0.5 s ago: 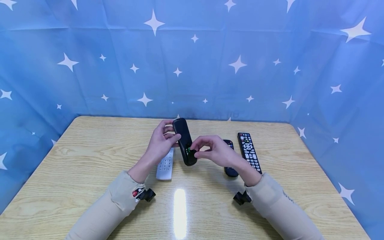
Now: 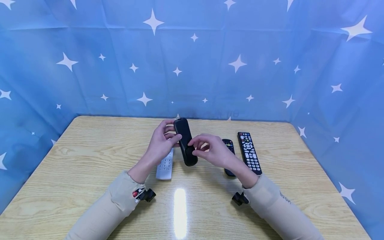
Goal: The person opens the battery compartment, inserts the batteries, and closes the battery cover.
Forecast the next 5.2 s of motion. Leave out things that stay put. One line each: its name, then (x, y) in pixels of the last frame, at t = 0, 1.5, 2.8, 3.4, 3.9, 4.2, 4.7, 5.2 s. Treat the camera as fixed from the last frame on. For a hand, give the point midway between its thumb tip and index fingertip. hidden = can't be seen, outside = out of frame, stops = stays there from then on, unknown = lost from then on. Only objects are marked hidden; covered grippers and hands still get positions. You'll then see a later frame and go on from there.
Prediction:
black remote with rounded ends: (185, 141) (186, 141) (187, 136) (185, 139) (180, 140) (174, 141) (158, 144) (150, 146)
left hand: (184, 129) (185, 129) (186, 127) (185, 123) (183, 123) (178, 124) (167, 127) (159, 130)
right hand: (195, 149) (197, 148) (195, 147) (192, 149) (198, 149) (207, 149) (219, 149) (225, 150)

